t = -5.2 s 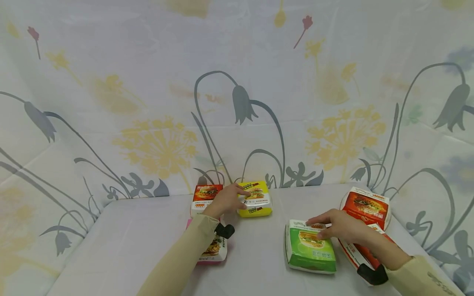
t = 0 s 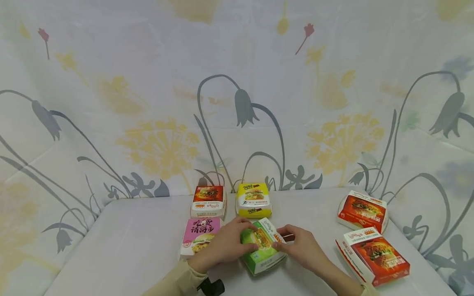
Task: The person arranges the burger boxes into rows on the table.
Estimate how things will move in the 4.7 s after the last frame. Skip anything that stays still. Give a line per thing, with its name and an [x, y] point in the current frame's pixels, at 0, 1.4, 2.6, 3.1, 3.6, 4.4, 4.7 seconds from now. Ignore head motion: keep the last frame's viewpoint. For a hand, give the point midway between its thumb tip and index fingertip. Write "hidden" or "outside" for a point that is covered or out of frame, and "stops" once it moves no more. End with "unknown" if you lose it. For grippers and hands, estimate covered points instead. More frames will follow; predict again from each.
left hand: [261, 237] [262, 240] [256, 256] [256, 255] [251, 251] [245, 239] [247, 236]
right hand: [275, 238] [268, 227] [269, 229] [273, 231] [275, 235] [273, 244] [274, 247]

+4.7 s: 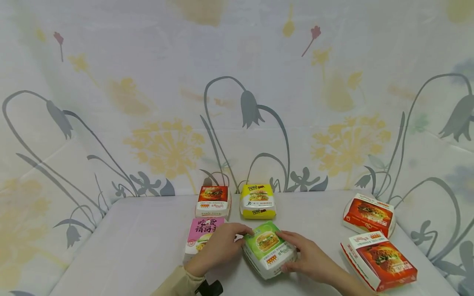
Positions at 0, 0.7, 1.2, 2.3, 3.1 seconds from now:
left hand: [251, 237] [258, 236] stops
right hand: [278, 248] [275, 247] [275, 243] [282, 242] [332, 195]

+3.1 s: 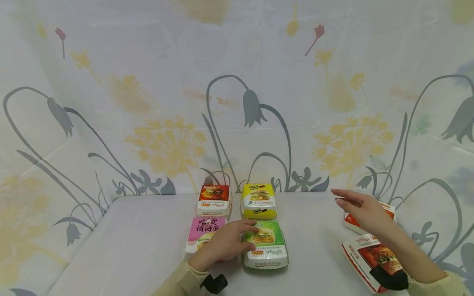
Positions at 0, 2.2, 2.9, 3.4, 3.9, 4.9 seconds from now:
red and white burger box: [370, 217] hidden [321, 207] [314, 206] stops
left hand: [260, 239] [260, 238] [260, 238] [278, 212] [299, 202] [303, 202]

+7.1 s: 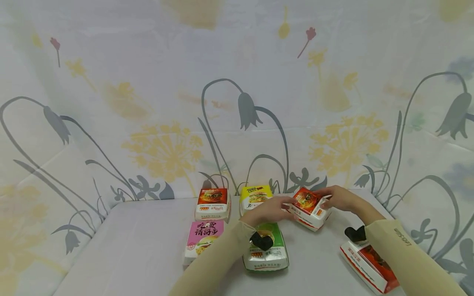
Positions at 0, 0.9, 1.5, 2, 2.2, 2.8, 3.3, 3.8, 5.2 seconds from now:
right hand: [318, 200] [320, 201] [320, 205] [319, 206] [319, 206] [318, 202] [319, 201] [330, 200] [381, 231]

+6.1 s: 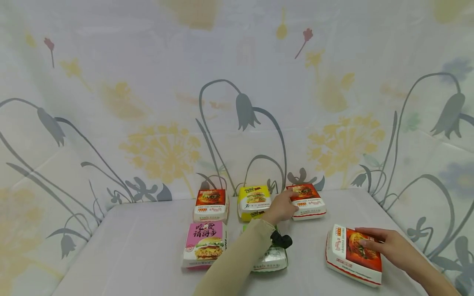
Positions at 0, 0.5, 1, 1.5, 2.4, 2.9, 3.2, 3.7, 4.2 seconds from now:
red and white burger box: [354, 255] [338, 250] [330, 246] [327, 245] [324, 248] stops
left hand: [300, 201] [301, 200] [301, 197] [307, 221] [314, 239] [318, 238] stops
right hand: [357, 234] [341, 229] [331, 226] [329, 225] [332, 230] [339, 235] [339, 235] [327, 226] [323, 232]

